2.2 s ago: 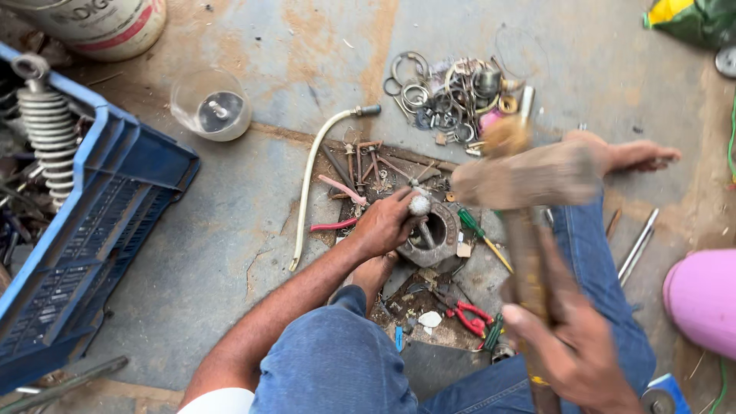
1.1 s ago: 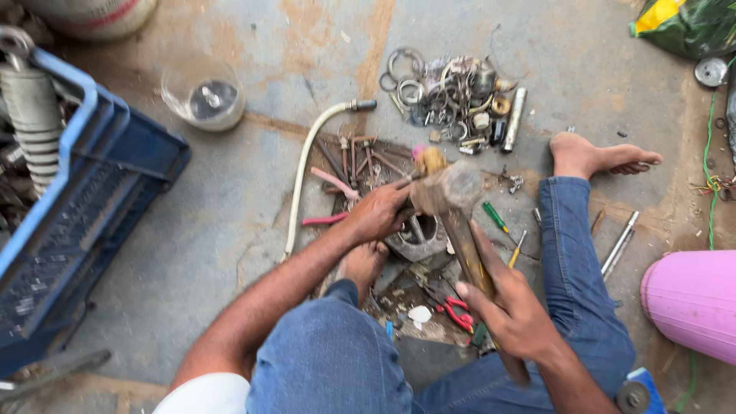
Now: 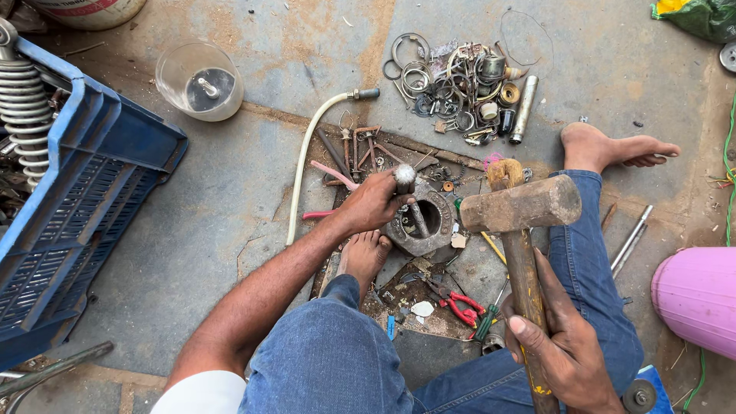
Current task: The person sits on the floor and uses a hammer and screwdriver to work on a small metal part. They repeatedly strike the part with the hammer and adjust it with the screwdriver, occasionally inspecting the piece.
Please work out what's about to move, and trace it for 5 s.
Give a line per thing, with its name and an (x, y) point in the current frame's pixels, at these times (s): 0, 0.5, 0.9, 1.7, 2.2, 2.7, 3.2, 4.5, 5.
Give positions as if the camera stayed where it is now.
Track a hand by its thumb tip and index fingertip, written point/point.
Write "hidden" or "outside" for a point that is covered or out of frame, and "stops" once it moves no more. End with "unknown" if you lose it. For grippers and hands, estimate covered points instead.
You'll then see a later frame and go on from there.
wooden-handled hammer: (520, 255) (511, 259) (620, 242) (518, 269) (507, 266) stops
steel chisel: (403, 183) (408, 189) (420, 195) (281, 183) (261, 245) (261, 236) stops
small silver metal part: hidden hidden hidden (418, 151) (418, 151) (418, 151) (414, 150) (432, 229) (432, 239)
left hand: (412, 201)/(404, 190) (413, 205)/(412, 189) (418, 209)/(425, 180) (301, 183)/(296, 186) (272, 234)/(248, 225) (329, 229)/(333, 224) (354, 218)/(351, 212) (410, 228)/(415, 219) (427, 242)/(439, 223)
right hand: (517, 322)/(531, 256) (508, 322)/(524, 256) (550, 321)/(568, 277) (501, 277)/(523, 256) (482, 273)/(520, 262) (468, 212)/(476, 201) (418, 156)/(419, 145) (442, 235)/(435, 221) (444, 234)/(424, 224)

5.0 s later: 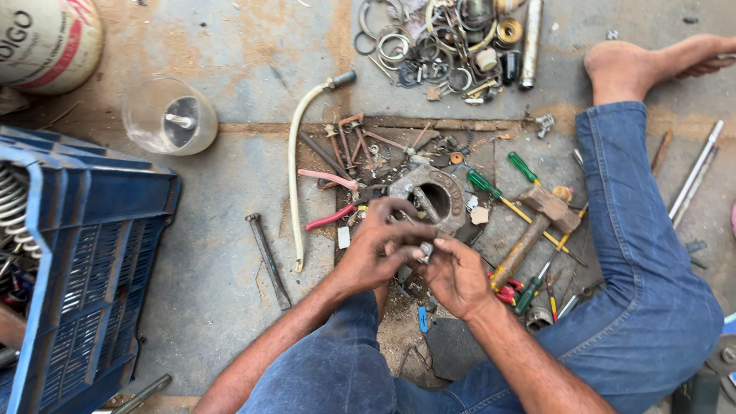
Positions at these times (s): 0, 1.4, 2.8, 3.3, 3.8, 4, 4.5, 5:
small silver metal part: (423, 251) outside hidden hidden hidden hidden hidden hidden
left hand: (417, 257)/(427, 233) (479, 168)/(475, 165) unknown
right hand: (439, 237)/(417, 230) outside outside (663, 233)/(668, 202) (510, 233)/(509, 218) stops

